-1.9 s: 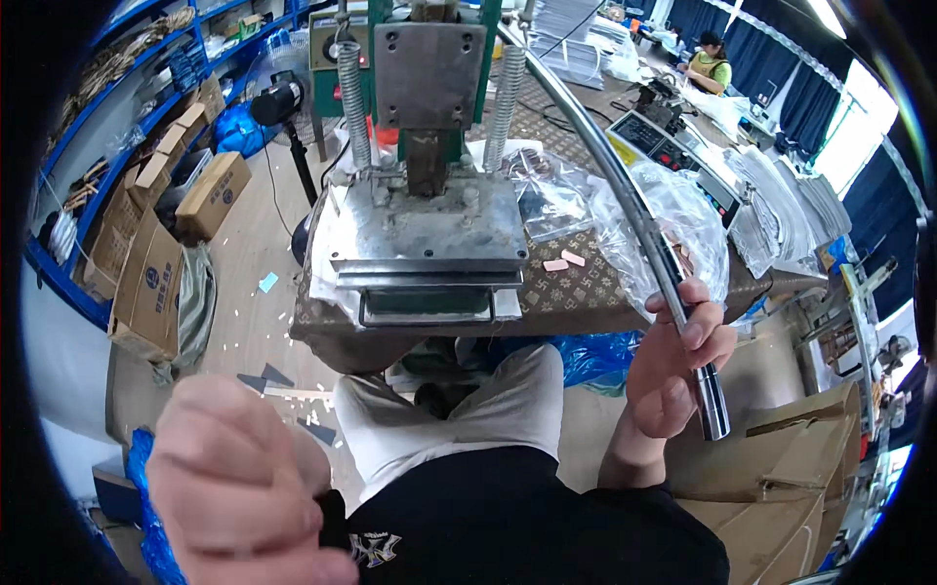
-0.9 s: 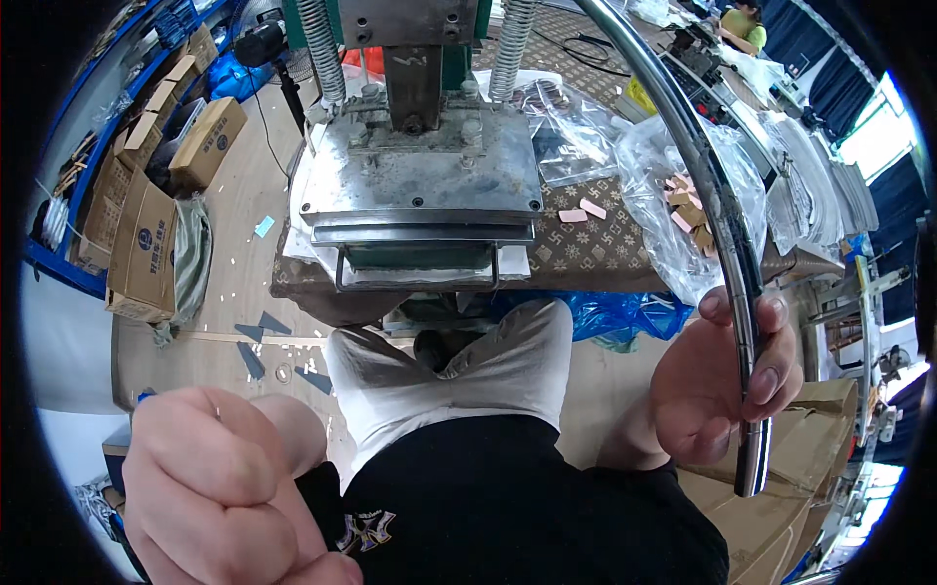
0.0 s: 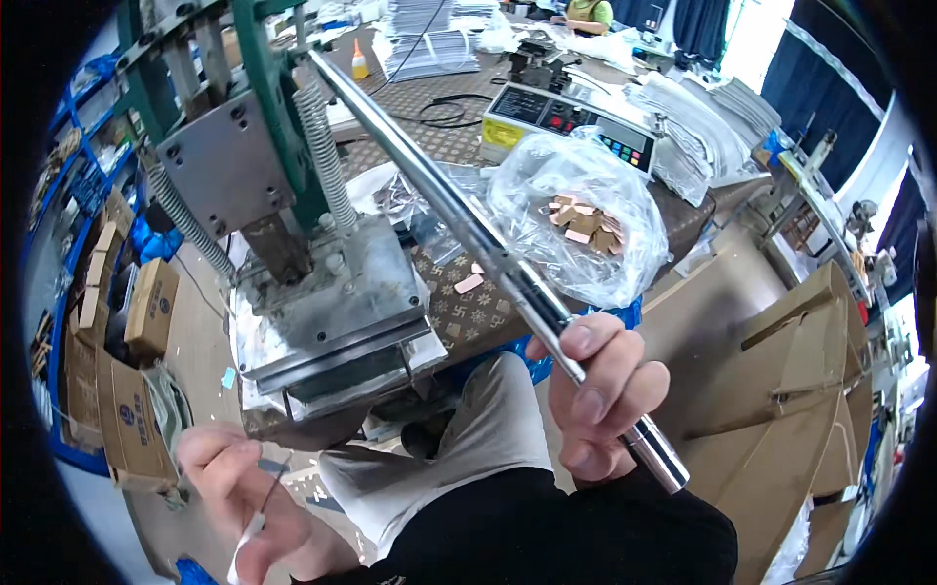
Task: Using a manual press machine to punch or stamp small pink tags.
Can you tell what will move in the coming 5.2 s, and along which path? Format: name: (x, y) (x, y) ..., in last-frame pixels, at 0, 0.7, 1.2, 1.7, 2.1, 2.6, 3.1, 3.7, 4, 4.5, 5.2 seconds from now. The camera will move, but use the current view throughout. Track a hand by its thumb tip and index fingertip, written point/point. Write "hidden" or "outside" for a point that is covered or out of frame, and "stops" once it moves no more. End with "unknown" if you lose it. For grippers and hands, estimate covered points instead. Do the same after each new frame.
chrome press lever: (490, 256) (497, 275) stops
white-handled pick tool: (256, 524) (334, 434) (355, 428) (355, 427) (360, 425) (356, 423) stops
left hand: (251, 575)/(252, 456) (333, 394)/(333, 387) (351, 384)/(348, 385) stops
right hand: (557, 465)/(612, 432) (519, 339)/(534, 280) (595, 219)/(597, 207) (599, 248)/(607, 233) (602, 242)/(609, 233) (573, 227)/(570, 216) (577, 241)/(581, 231) (568, 248)/(572, 234) (573, 250)/(572, 232) (579, 236)/(580, 226) (578, 247)/(574, 234)

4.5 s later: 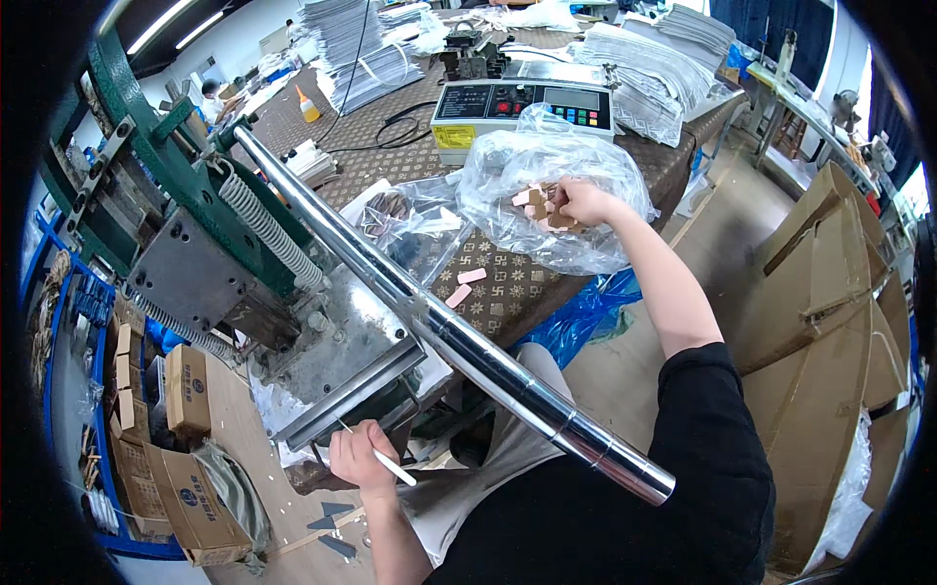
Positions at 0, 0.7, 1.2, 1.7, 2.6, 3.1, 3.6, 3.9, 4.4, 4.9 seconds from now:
right hand: (563, 213)/(561, 203) (565, 225)/(557, 213) (562, 233)/(556, 215) (564, 210)/(567, 196) (574, 215)/(570, 202) (576, 208)/(569, 196) (574, 209)/(574, 199) (567, 217)/(571, 203) (567, 207)/(570, 197) (546, 210)/(548, 204)

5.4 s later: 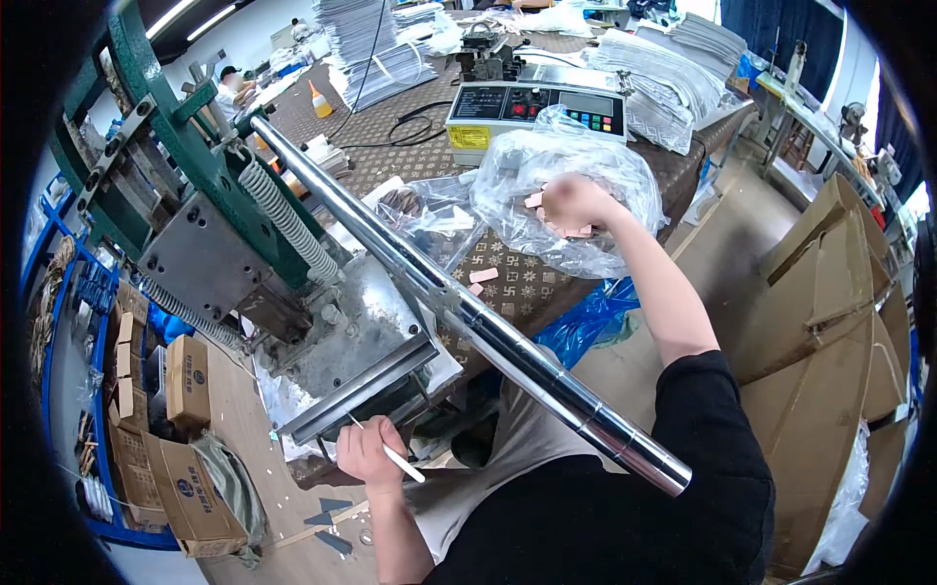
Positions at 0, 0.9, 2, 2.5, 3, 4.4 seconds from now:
chrome press lever: (452, 301) (452, 301) (445, 310) (450, 304) (428, 289) hidden
white-handled pick tool: (391, 453) (406, 448) outside outside (351, 527) (341, 466)
left hand: (381, 418)/(380, 423) (395, 410)/(390, 414) outside outside (375, 486)/(353, 466) (353, 427)/(349, 423)
right hand: (557, 205)/(557, 203) (572, 349)/(625, 253) (635, 424)/(649, 427) (613, 443)/(670, 421) (695, 454)/(671, 412) (415, 470)/(389, 402)

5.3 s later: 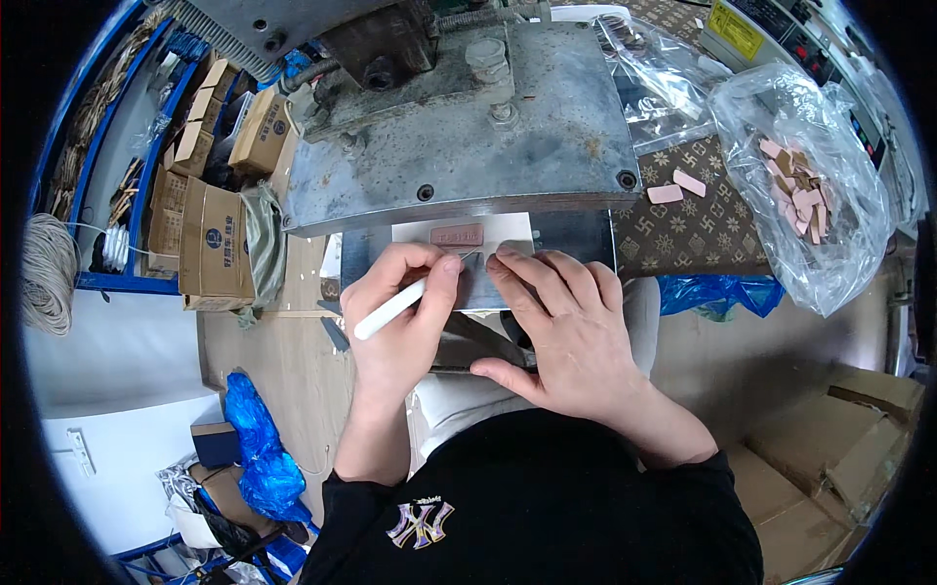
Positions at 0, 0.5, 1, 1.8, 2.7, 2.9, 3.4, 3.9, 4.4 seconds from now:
white-handled pick tool: (403, 301) (422, 305) (457, 334) (336, 463) (339, 494) (365, 466) (428, 385) (427, 360) (486, 349)
small pink tag: (457, 234) (457, 234) (455, 233) (421, 403) (441, 453) (472, 417) (672, 192) stops
small pink tag: hidden hidden hidden hidden hidden hidden hidden (789, 197) (590, 299)
left hand: (449, 261)/(443, 262) (468, 272)/(457, 265) (482, 286)/(471, 278) (428, 431)/(375, 390) (441, 463)/(398, 436) (461, 429)/(428, 395) (469, 357)/(468, 333) (459, 333)/(457, 312) (512, 330)/(512, 309)
right hand: (481, 369)/(503, 268) (482, 364)/(504, 268) (495, 331)/(487, 244) (490, 469)/(431, 421) (469, 468)/(449, 469) (497, 433)/(486, 426) (682, 216)/(699, 194) (797, 190)/(804, 186) (592, 314)/(628, 270)

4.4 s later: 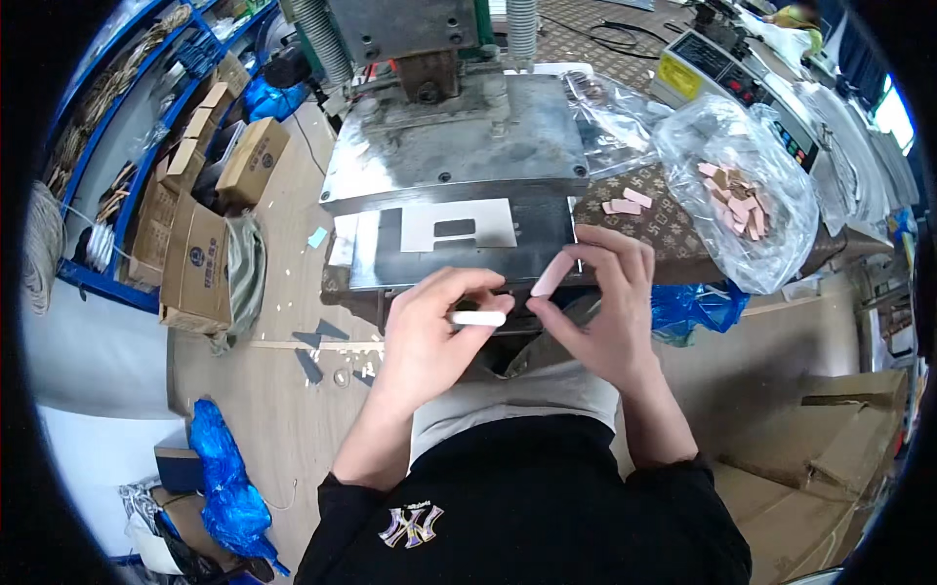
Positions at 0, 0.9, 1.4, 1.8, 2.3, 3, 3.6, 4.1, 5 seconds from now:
white-handled pick tool: (471, 317) (447, 291) (447, 290) (449, 284) (460, 274) (464, 272) (477, 276) (400, 344) (283, 513)
small pink tag: (552, 273) (452, 231) (452, 233) (451, 231) (456, 229) (459, 231) (452, 230) (441, 234) (441, 234)
left hand: (492, 301)/(492, 283) (438, 279)/(445, 247) (439, 277)/(440, 244) (442, 274)/(438, 238) (456, 269)/(448, 229) (457, 274)/(451, 228) (472, 282)/(466, 228) (433, 322)/(438, 287) outside/(387, 584)
right hand: (555, 289)/(579, 245) (472, 301)/(474, 234) (476, 302)/(474, 238) (477, 300)/(472, 235) (474, 296)/(474, 225) (476, 292)/(471, 229) (512, 307)/(503, 259) (570, 328)/(573, 283) (596, 315)/(605, 263)

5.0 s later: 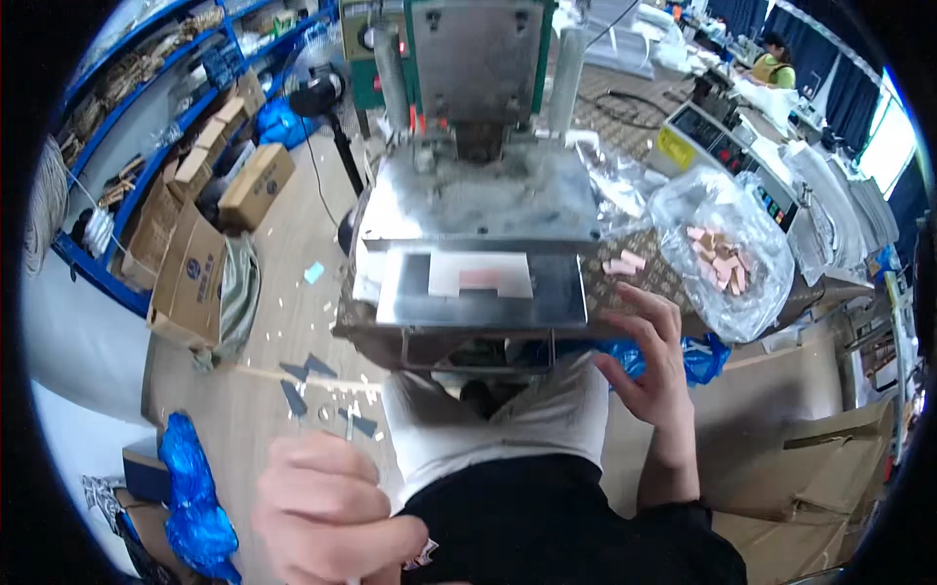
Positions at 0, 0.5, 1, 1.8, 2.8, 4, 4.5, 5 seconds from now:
white-handled pick tool: (351, 505) (461, 368) (474, 353) (473, 339) (478, 328) (473, 326) stops
left hand: outside/(459, 565) (482, 346)/(484, 331) (491, 323)/(489, 311) (484, 309)/(482, 298) (484, 297)/(481, 288) stops

